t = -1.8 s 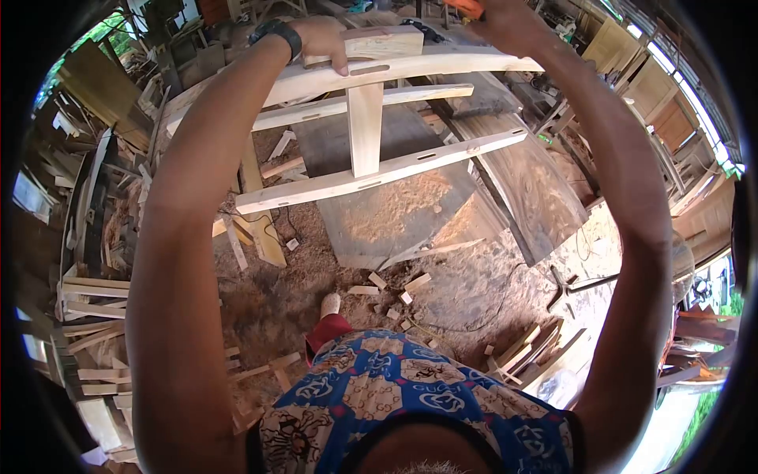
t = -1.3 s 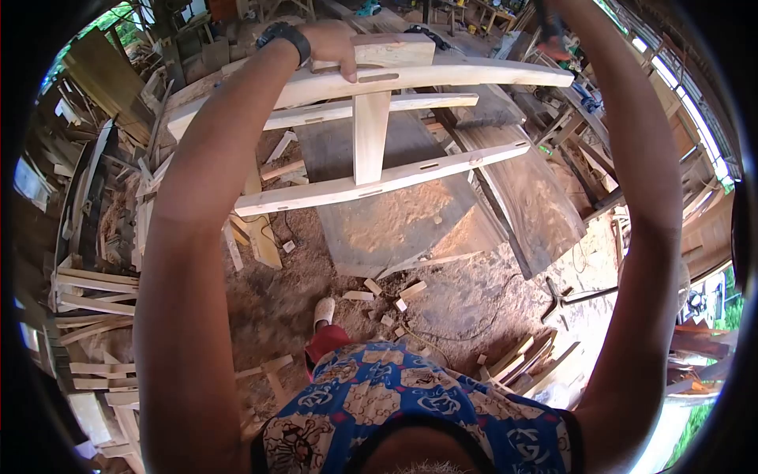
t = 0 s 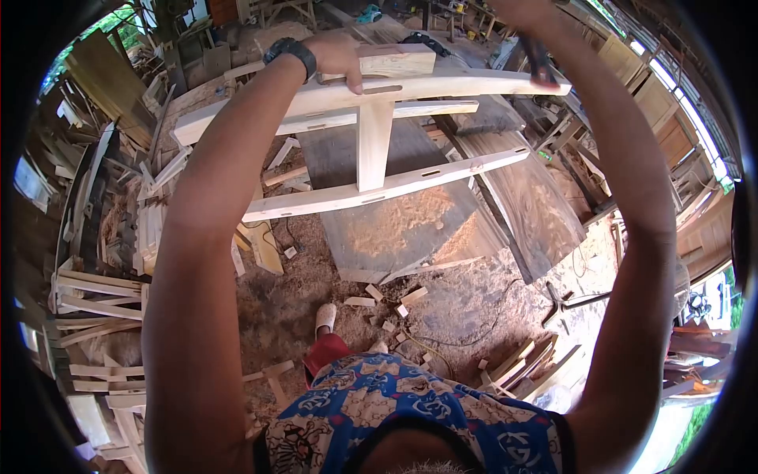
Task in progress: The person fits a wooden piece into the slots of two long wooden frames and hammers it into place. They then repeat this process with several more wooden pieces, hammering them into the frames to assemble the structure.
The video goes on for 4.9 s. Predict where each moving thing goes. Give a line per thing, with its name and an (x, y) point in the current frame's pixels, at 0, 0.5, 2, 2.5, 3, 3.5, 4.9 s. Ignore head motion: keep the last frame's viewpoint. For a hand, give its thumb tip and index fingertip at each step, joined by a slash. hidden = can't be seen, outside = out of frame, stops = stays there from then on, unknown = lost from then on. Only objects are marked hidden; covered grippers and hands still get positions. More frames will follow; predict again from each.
claw hammer with orange and black handle: (537, 53) (542, 51) (455, 8) (452, 8) (456, 222) (481, 247) (488, 244)
H-shaped slotted wooden frame: (374, 142) (375, 143) (376, 148) (376, 146) (382, 152) (391, 149) (383, 142)
short wooden block: (391, 60) (393, 62) (394, 61) (394, 61) (389, 53) (418, 63) (523, 238)
left hand: (353, 86)/(354, 49) (355, 85)/(352, 59) (358, 89)/(359, 62) (358, 88)/(354, 62) (369, 70)/(367, 54) (384, 67)/(392, 64) (350, 99)/(349, 65)
right hand: (488, 3)/outside outside (498, 27)/(491, 16) (484, 33)/(476, 23) (446, 225)/(462, 216) (484, 235)/(480, 239) (526, 225)/(518, 220)

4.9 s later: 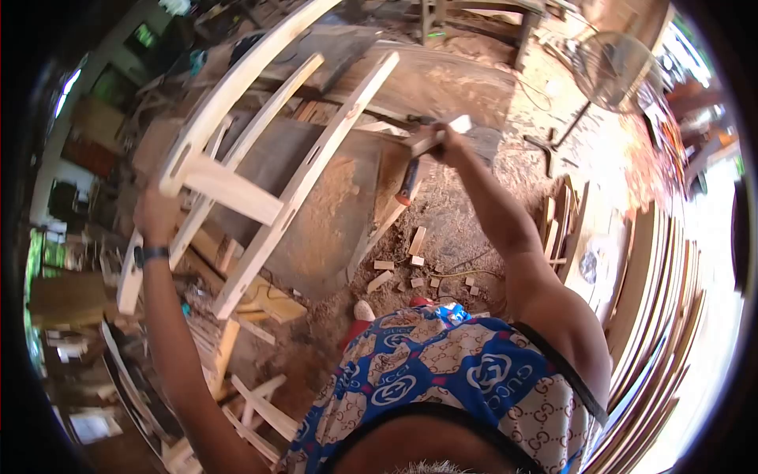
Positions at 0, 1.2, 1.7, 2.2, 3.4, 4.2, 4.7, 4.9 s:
claw hammer with orange and black handle: (416, 166) (425, 166) (425, 166) (425, 166) (425, 166) (433, 164) (436, 167) (439, 172)
H-shaped slotted wooden frame: (233, 190) (268, 193) (283, 205) (293, 229) (310, 196) (308, 174) stops
short wooden block: (441, 135) (483, 136) stops
left hand: (181, 193)/(159, 171) (198, 190)/(199, 182) (210, 200)/(211, 191) (223, 215)/(221, 203) (214, 274)/(216, 276) (263, 301)/(278, 303) (263, 308)/(283, 307) (263, 321)/(280, 323)
right hand: (432, 122)/(421, 124) (305, 204)/(314, 202) (285, 215)/(296, 228) (289, 251)/(309, 257) (401, 226)/(422, 205) (431, 174)/(431, 175) (430, 178)/(434, 181) (432, 179)/(436, 183)

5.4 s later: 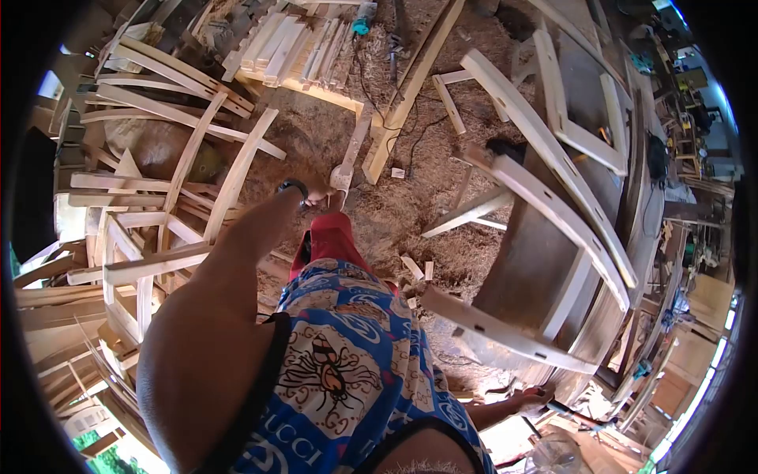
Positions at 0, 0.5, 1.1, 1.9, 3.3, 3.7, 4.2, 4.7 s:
claw hammer with orange and black handle: (557, 406) (530, 242) (490, 154) (499, 178) (442, 403) (461, 385) (487, 378) (579, 373)
curved wooden slat: hidden hidden hidden outside (609, 197) (605, 238) (612, 242) (619, 252)
yellowish curved wooden slat: hidden hidden hidden (429, 6) (600, 142) (595, 194) (612, 189) (610, 201)
left hand: (333, 189)/(326, 192) (315, 99)/(308, 97) (315, 69)/(301, 60) (432, 21)/(459, 18) (603, 168)/(601, 160) (614, 208)/(612, 205) (601, 214)/(596, 196) (602, 225)/(603, 209)
right hand: (561, 393)/(554, 394) (562, 229)/(550, 233) (500, 157)/(499, 163) (504, 162)/(508, 163) (463, 385)/(463, 384) (477, 365)/(477, 365) (504, 358)/(501, 354) (583, 349)/(582, 341)

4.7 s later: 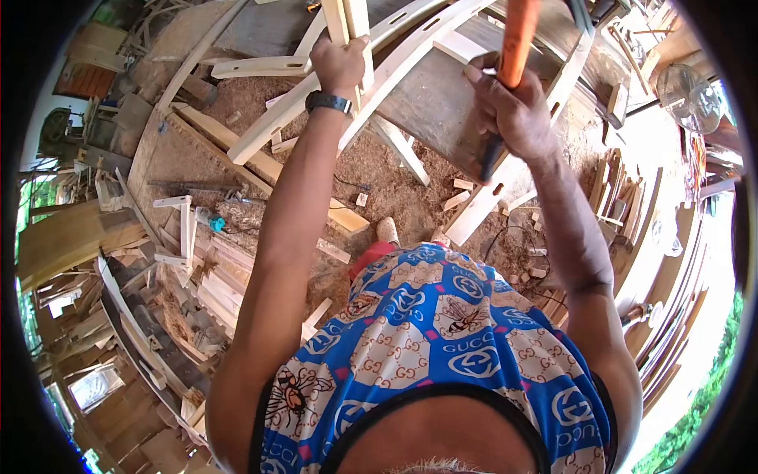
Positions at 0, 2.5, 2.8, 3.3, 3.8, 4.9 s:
claw hammer with orange and black handle: (509, 77) hidden (567, 161) (586, 220) (575, 223) (446, 121)
curved wooden slat: (359, 33) (295, 3) stops
yellowish curved wooden slat: (338, 30) (322, 103) (372, 76) (449, 58) (496, 85) (269, 258)
left hand: (363, 36)/(350, 34) (346, 89)/(341, 91) (370, 62)/(419, 85) (456, 36)/(500, 70) (526, 76)/(530, 95) (281, 270)/(282, 275)
right hand: (471, 76)/(467, 74) (516, 15)/(510, 7) (555, 138)/(560, 131) (574, 208)/(582, 202) (562, 218)/(567, 213) (414, 124)/(425, 86)

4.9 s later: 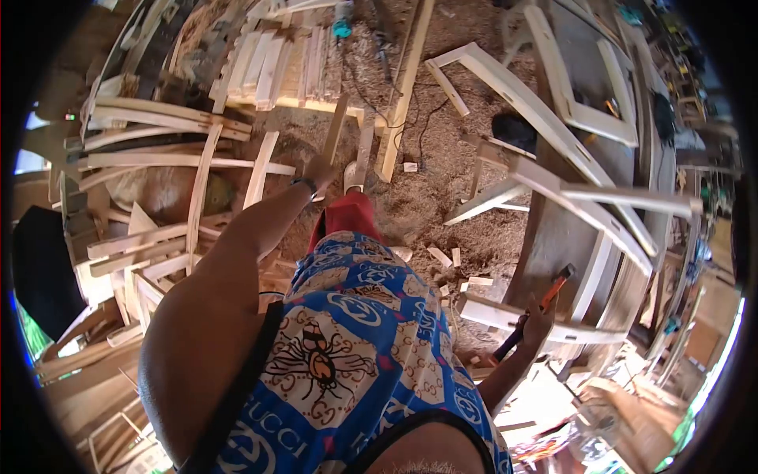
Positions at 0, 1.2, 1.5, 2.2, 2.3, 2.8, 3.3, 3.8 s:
claw hammer with orange and black handle: (535, 313) (544, 306) (544, 311) (528, 311) (527, 321) (511, 378) (501, 372) (516, 333)
yellowish curved wooden slat: (334, 134) (359, 76) stops
pinkish wooden slat: hidden (305, 76) (298, 67) (254, 23) (257, 22) (381, 55) (406, 31) (335, 66)
left hand: (336, 163)/(329, 164) (300, 94)/(301, 108) (295, 76)/(291, 81) outside outside outside (430, 16)/(407, 11) (327, 72)/(328, 74)
right hand: (531, 294)/(556, 286) (531, 283)/(555, 281) (531, 291)/(555, 281) (520, 290)/(546, 276) (522, 300)/(549, 288) (510, 367)/(540, 359) (499, 363)/(528, 354) (516, 309)/(539, 305)

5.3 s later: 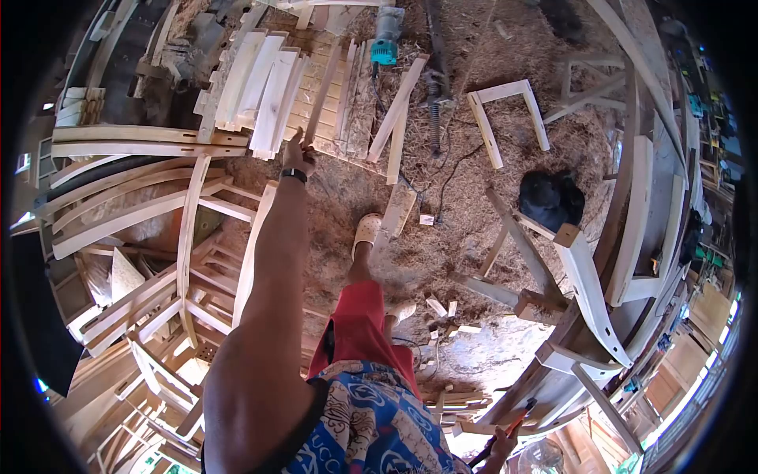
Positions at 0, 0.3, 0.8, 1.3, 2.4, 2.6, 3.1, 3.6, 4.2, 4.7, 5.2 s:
pinkish wooden slat: (321, 95) (306, 95) (298, 86) (319, 76) (377, 76) (393, 92) stops
pinkish wooden slat: (345, 90) (345, 90) (345, 90) (345, 90) (345, 90) (345, 90) (345, 90) (345, 89) (325, 107) (315, 125) (312, 121)
left hand: (299, 129)/(305, 135) (278, 123)/(287, 131) (283, 96)/(281, 110) (208, 79)/(222, 79) (361, 92)/(365, 89) (380, 113)/(386, 112) (341, 137)/(324, 137) (336, 132)/(332, 137) (324, 149)/(327, 151) (290, 143)/(311, 153) (315, 134)/(317, 148)

